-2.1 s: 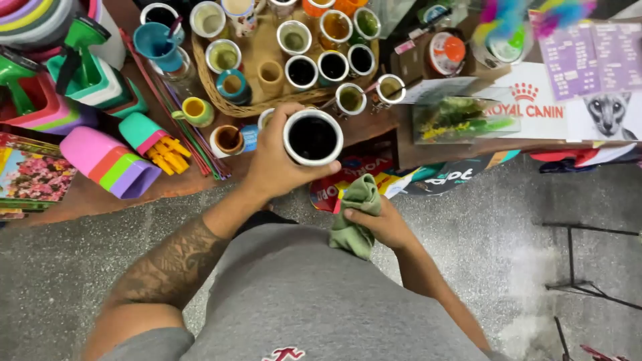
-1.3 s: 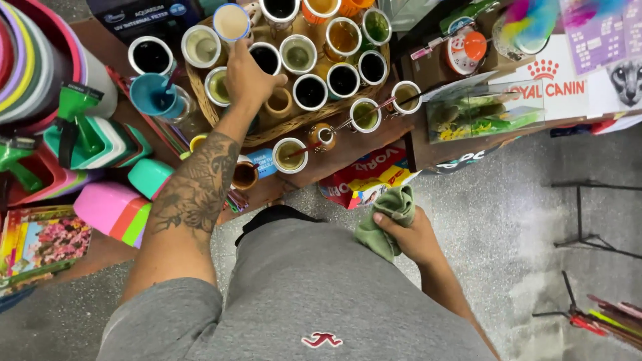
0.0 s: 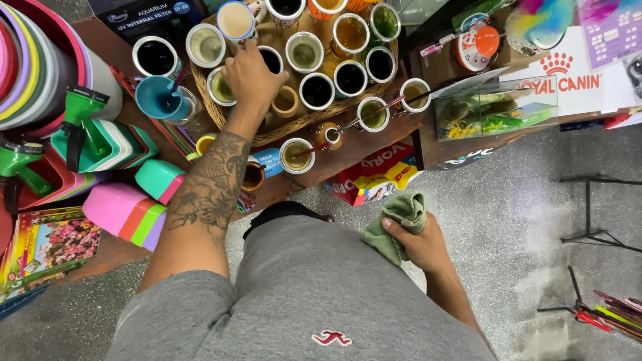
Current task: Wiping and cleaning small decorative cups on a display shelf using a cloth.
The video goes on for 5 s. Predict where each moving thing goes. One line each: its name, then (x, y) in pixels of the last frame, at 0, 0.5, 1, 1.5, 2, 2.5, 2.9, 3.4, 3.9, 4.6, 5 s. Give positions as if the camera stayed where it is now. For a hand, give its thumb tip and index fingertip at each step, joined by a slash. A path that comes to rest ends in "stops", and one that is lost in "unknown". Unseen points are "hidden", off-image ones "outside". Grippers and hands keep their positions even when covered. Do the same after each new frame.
green cleaning cloth: (395, 225) (398, 224) (403, 237) (411, 229) (536, 357) (495, 338) outside outside outside outside outside
brown mate cup with pale green interior: (304, 52) (307, 47) (307, 47) (315, 136) (425, 296) outside outside outside outside outside outside
left hand: (289, 72)/(254, 43) (327, 65)/(291, 26) (331, 62)/(293, 30) (286, 121)/(329, 110) (441, 329)/(444, 273) outside/(444, 351) outside outside outside outside outside
right hand: (383, 223)/(387, 221) (387, 222)/(389, 219) (393, 234)/(394, 231) (419, 226)/(420, 210) outside/(516, 330) (508, 341)/(518, 324) outside outside outside outside outside

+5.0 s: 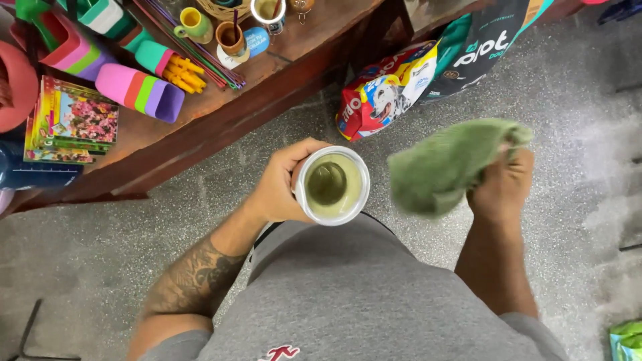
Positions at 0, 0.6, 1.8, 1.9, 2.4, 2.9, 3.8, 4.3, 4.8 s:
green cleaning cloth: (448, 163) (361, 208) (349, 205) (349, 205) (376, 199) (407, 202) (424, 141) (403, 83) (420, 84)
brown mate cup with pale green interior: (330, 186) (328, 174) (330, 178) (334, 178) (358, 174) (420, 158) (417, 120) (403, 59) (407, 51)
left hand: (334, 214)/(337, 153) (357, 195)/(346, 147) (343, 209)/(348, 157) (343, 204)/(350, 156) (375, 198)/(372, 151) (408, 168)/(422, 148) (412, 141)/(421, 98) (398, 76)/(407, 57) (399, 74)/(426, 59)
right hand: (503, 140)/(485, 163) (375, 270)/(385, 170) (330, 237)/(343, 201) (338, 226)/(353, 197) (363, 221)/(394, 184) (407, 180)/(427, 119) (415, 143)/(429, 100) (395, 80)/(414, 41) (401, 97)/(416, 64)

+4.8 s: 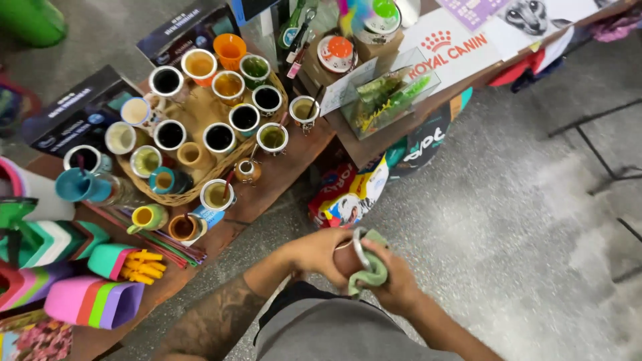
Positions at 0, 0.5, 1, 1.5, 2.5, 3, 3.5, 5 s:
green cleaning cloth: (371, 266) (399, 275) (414, 294) (415, 290) (395, 295) (389, 289) (395, 320) (382, 323)
brown mate cup with pale green interior: (350, 255) (382, 257) (387, 272) (391, 278) (373, 296) (375, 272) (376, 277) (365, 277)
left hand: (347, 289)/(370, 253) (391, 272)/(378, 242) (406, 305)/(392, 267) (410, 314)/(400, 274) (394, 333)/(394, 287) (396, 291)/(385, 264) (376, 287)/(378, 266) (364, 288)/(363, 270)
right hand: (356, 283)/(363, 243) (387, 285)/(386, 233) (404, 298)/(399, 255) (409, 303)/(407, 250) (390, 312)/(377, 263) (386, 295)/(375, 241) (415, 332)/(379, 251) outside/(367, 256)

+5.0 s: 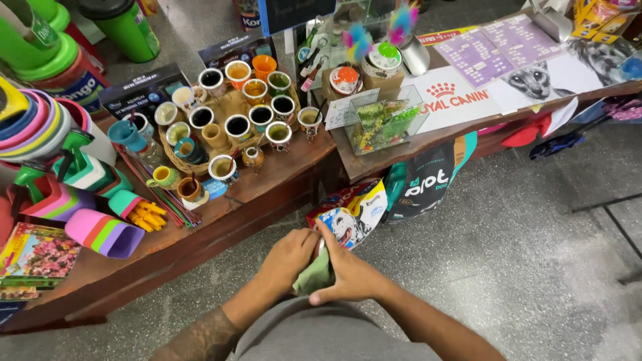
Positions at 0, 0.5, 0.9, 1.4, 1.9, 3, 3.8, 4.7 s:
green cleaning cloth: (315, 273) (313, 226) (311, 271) (322, 255) (318, 258) (315, 253) (367, 240) (342, 232)
brown mate cup with pale green interior: (319, 248) (305, 244) (299, 269) (304, 249) (305, 257) (304, 263) (321, 262) (323, 263)
left hand: (315, 258)/(318, 241) (317, 256)/(318, 236) (321, 253)/(327, 236) (309, 241)/(309, 229) (322, 246)/(320, 227) (320, 237)/(327, 231) (319, 243)/(334, 236) (329, 248)/(328, 241)
right hand: (308, 303)/(319, 220) (376, 239)/(337, 205) (331, 289)/(309, 239) (344, 254)/(335, 218) (331, 299)/(334, 213) (313, 273)/(311, 239) (350, 275)/(384, 220) (332, 252)/(325, 224)

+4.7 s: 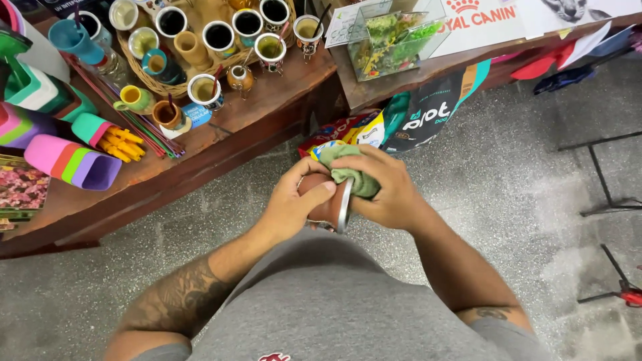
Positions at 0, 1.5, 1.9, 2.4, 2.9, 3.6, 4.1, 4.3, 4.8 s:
green cleaning cloth: (351, 169) (345, 254) (360, 204) (372, 241) (353, 189) (318, 176) (276, 110) (243, 118) (267, 90)
brown mate cup with pale green interior: (327, 202) (355, 216) (343, 217) (355, 191) (331, 202) (270, 96) (268, 124) (268, 159) (266, 123)
left hand: (334, 187)/(332, 178) (365, 238)/(376, 209) (354, 205)/(343, 190) (349, 207)/(344, 181) (342, 173)/(354, 166) (266, 98)/(262, 76) (271, 91)/(287, 92) (289, 118)/(293, 143) (263, 93)/(276, 97)
right hand: (339, 191)/(333, 161) (332, 186)/(344, 170) (348, 201)/(354, 193) (350, 193)/(352, 181) (348, 187)/(340, 170) (310, 147)/(312, 149) (277, 105)/(264, 73) (242, 113)/(218, 106) (252, 92)/(252, 62)

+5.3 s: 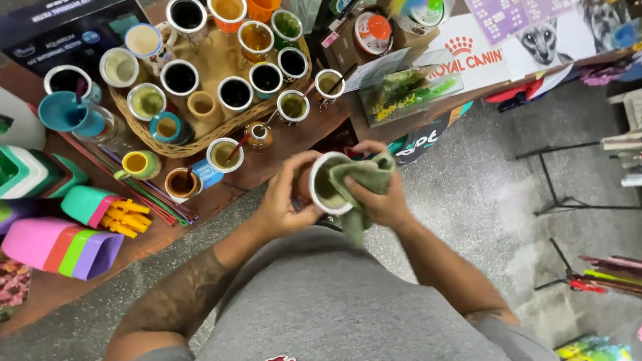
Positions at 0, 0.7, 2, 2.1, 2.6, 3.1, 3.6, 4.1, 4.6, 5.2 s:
green cleaning cloth: (362, 188) (342, 212) (393, 133) (396, 139) (379, 173) (363, 172) stops
brown mate cup with pale green interior: (326, 183) (301, 144) (320, 138) (291, 112) (211, 44) (226, 45) (222, 53) (224, 53) (222, 53) (219, 52)
left hand: (327, 206)/(314, 155) (316, 152)/(285, 119) (336, 154)/(305, 121) (321, 130)/(278, 91) (230, 56)/(191, 22) (241, 63)/(226, 22) (237, 69)/(221, 36) (237, 66)/(218, 35) (237, 65)/(218, 39) (233, 68)/(210, 39)
right hand: (335, 180)/(348, 145) (321, 195)/(323, 178) (382, 118)/(386, 106) (382, 132)/(388, 119) (373, 163)/(381, 155) (356, 164)/(360, 157) (353, 171)/(359, 157) stops

